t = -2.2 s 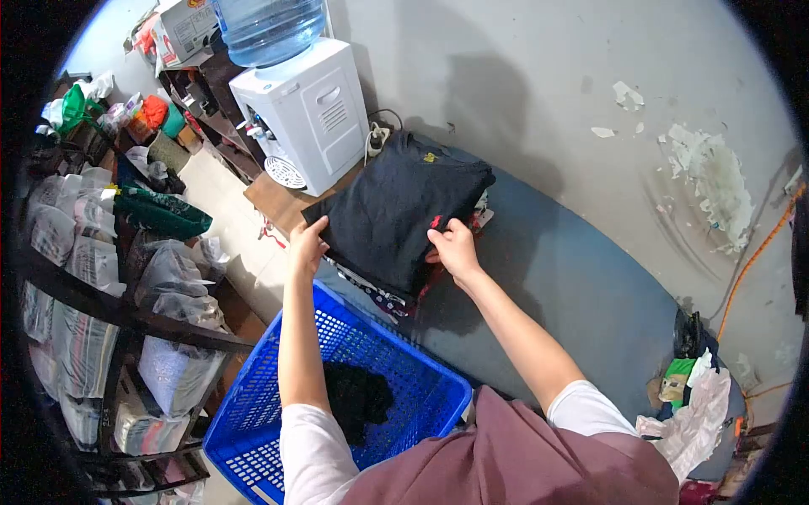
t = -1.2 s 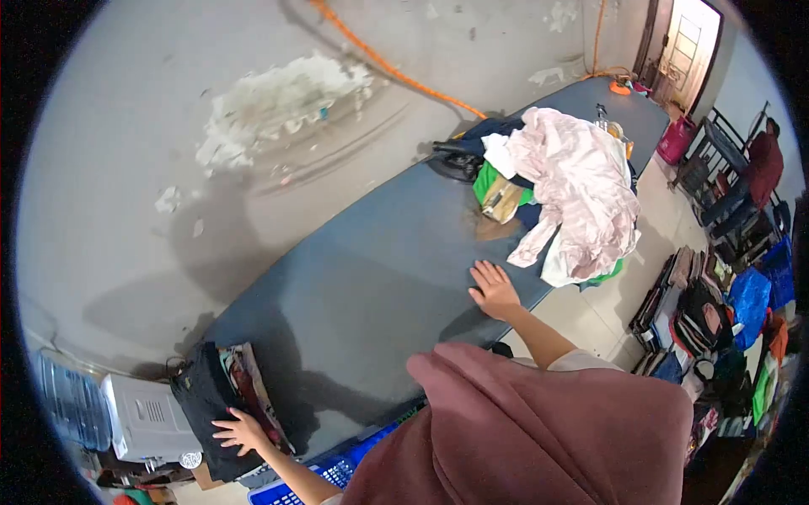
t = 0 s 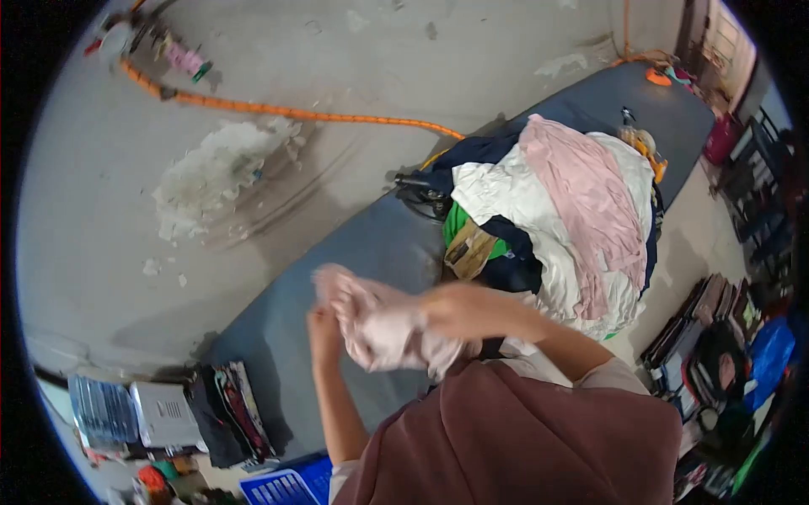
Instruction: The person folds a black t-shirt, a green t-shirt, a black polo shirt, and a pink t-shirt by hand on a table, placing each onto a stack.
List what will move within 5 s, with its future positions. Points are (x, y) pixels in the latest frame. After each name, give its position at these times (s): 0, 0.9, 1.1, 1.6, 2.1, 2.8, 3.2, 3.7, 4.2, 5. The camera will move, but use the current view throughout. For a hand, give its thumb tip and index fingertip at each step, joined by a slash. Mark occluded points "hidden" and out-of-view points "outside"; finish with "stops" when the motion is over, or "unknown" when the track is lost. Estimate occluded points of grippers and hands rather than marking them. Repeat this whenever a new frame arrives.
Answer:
pale pink striped shirt: (392, 331) (368, 359) (351, 375) (256, 354) (286, 349) (290, 364) (328, 357) (269, 385) (271, 399) (228, 351)
left hand: (331, 297)/(340, 302) (342, 428)/(339, 417) (297, 431)/(279, 402) (210, 427)/(211, 416) (311, 414)/(306, 417) (304, 445)/(317, 442) (328, 449)/(329, 452) (206, 460)/(209, 455) (155, 453)/(153, 439) (169, 431)/(176, 434)
right hand: (433, 330)/(427, 320) (346, 344)/(327, 331) (366, 316)/(353, 302) (186, 264)/(184, 230) (382, 357)/(380, 332) (340, 288)/(343, 289) (451, 323)/(451, 312) (363, 216)/(353, 163) (252, 152)/(259, 102) (373, 260)/(372, 228)

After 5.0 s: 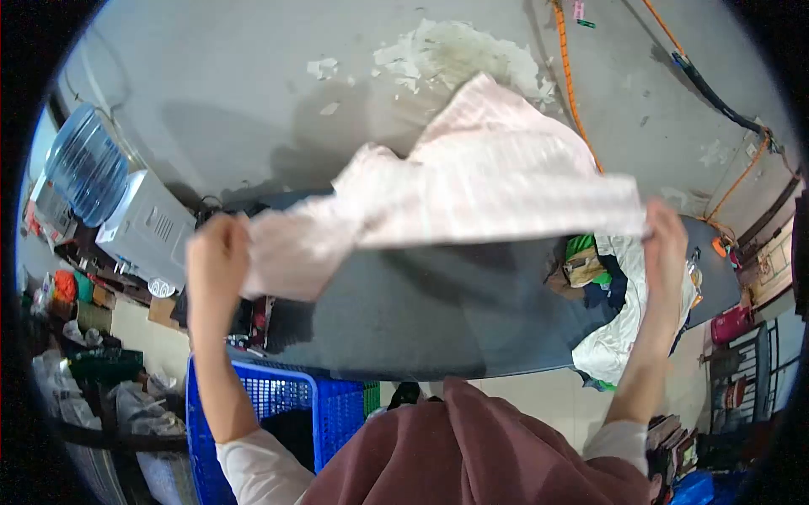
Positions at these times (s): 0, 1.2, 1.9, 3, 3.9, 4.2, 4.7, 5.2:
pale pink striped shirt: (468, 189) (460, 312) (447, 286) (434, 257) (434, 252) (447, 262) (444, 282) (441, 291)
left hand: (238, 220)/(235, 233) (356, 379)/(344, 370) (383, 260)/(362, 247) (334, 188)/(328, 184) (350, 234)/(337, 230) (383, 255)/(368, 238) (363, 349)/(336, 341) (399, 383)/(374, 377)
right hand: (654, 216)/(651, 202) (572, 392)/(578, 380) (491, 235)/(504, 220) (513, 212)/(517, 214) (491, 211)/(502, 199) (434, 285)/(432, 265) (526, 344)/(525, 318) (552, 365)/(535, 351)

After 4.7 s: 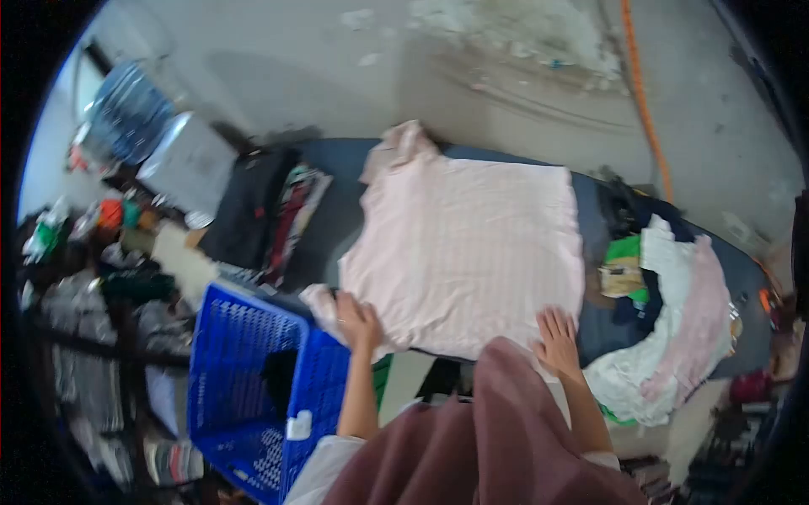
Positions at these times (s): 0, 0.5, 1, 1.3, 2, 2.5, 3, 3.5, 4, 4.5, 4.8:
pale pink striped shirt: (465, 255) (461, 264) (459, 243) (465, 223) (451, 235) (428, 235) (412, 246) (442, 239) (473, 251) (482, 246) (464, 245)
left hand: (368, 306)/(344, 292) (399, 347)/(379, 335) (296, 283)/(318, 281) (362, 224)/(360, 233) (342, 265)/(336, 282) (334, 286)/(331, 293) (388, 281)/(362, 268) (391, 281)/(353, 275) (375, 288)/(339, 282) (402, 296)/(403, 267) (378, 260)/(376, 256)
right hand: (534, 344)/(542, 315) (555, 375)/(541, 355) (576, 280)/(574, 274) (572, 254)/(568, 258) (574, 275)/(581, 288) (529, 217)/(535, 205) (393, 162)/(394, 153) (576, 237)/(547, 228) (574, 255)/(573, 256) (540, 290)/(553, 270) (540, 292)/(552, 271)

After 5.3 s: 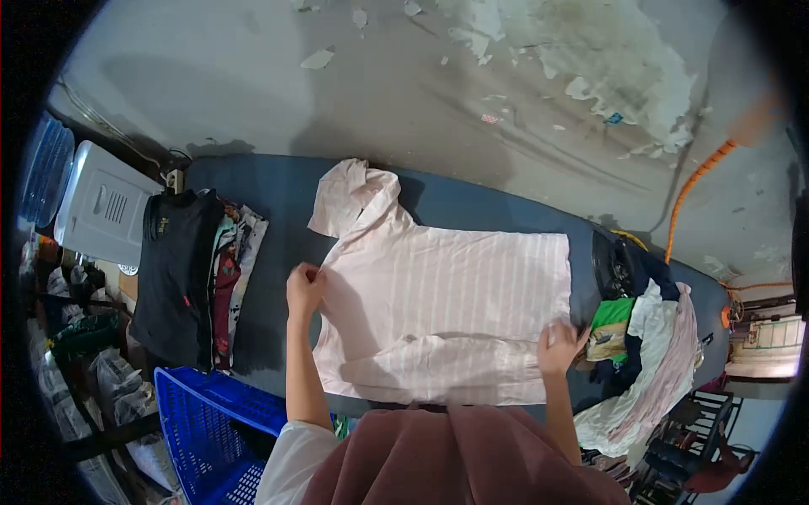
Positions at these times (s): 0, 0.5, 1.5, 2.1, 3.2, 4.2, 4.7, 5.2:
pale pink striped shirt: (442, 309) (440, 307) (377, 349) (415, 369) (442, 355) (386, 368) (371, 348) (381, 352)
left hand: (320, 272)/(317, 268) (366, 205)/(361, 203) (328, 351)/(327, 340) (334, 288)/(341, 292) (431, 357)/(421, 325) (314, 286)/(323, 287) (326, 320)/(320, 311) (385, 365)/(361, 345)
right hand: (546, 334)/(553, 323) (550, 254)/(550, 252) (345, 267)/(331, 260) (503, 428)/(501, 426) (568, 352)/(572, 345) (421, 381)/(428, 345) (412, 382)/(433, 341) (423, 368)/(433, 344)

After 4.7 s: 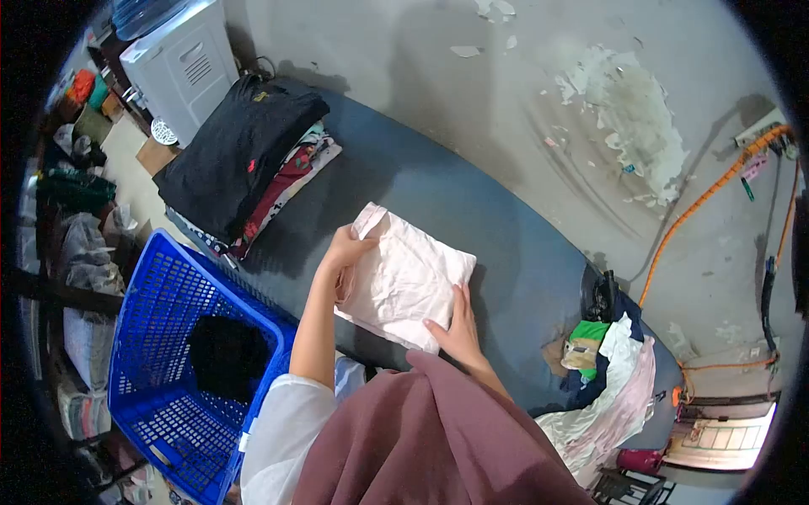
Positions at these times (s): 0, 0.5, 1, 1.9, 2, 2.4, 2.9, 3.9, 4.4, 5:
pale pink striped shirt: (404, 278) (411, 283) (474, 342) (463, 328) (463, 331) (472, 338) (394, 342) (232, 152) (218, 156) (225, 165)
left hand: (375, 239)/(366, 234) (408, 301)/(394, 274) (457, 293)/(454, 280) (434, 306)/(426, 284) (423, 310)/(411, 285) (424, 360)/(402, 339) (365, 323)/(410, 317) (172, 165)/(180, 164) (153, 176)/(146, 176) (148, 181)/(148, 190)
right hand: (430, 321)/(461, 287) (447, 308)/(458, 292) (515, 339)/(533, 320) (495, 331)/(509, 314) (501, 331)/(520, 316) (517, 335)/(515, 327) (441, 373)/(463, 340) (249, 146)/(258, 148) (278, 105)/(299, 98) (236, 69)/(249, 68)

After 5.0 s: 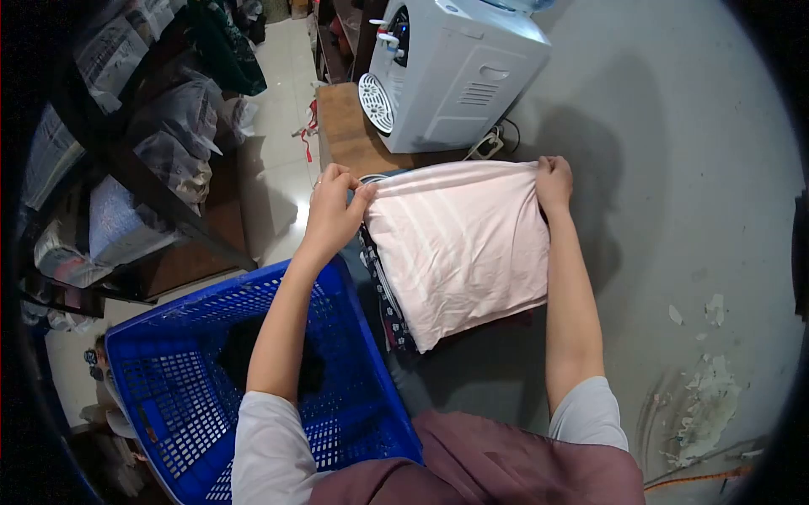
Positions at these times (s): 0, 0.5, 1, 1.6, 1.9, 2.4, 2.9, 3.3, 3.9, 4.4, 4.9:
pale pink striped shirt: (458, 246) (471, 248) (469, 250) (469, 249) (485, 248) stops
left hand: (371, 189)/(358, 195) (476, 276)/(466, 222) (477, 288)/(467, 223) (471, 299)/(466, 226) (468, 301)/(462, 234) (467, 353)/(494, 314) (478, 504)/(499, 489) outside/(499, 500) outside outside outside
right hand: (535, 156)/(539, 162) (557, 245)/(569, 268) (559, 250)/(565, 270) (517, 271)/(548, 246) (518, 383)/(543, 363) outside outside outside outside outside outside

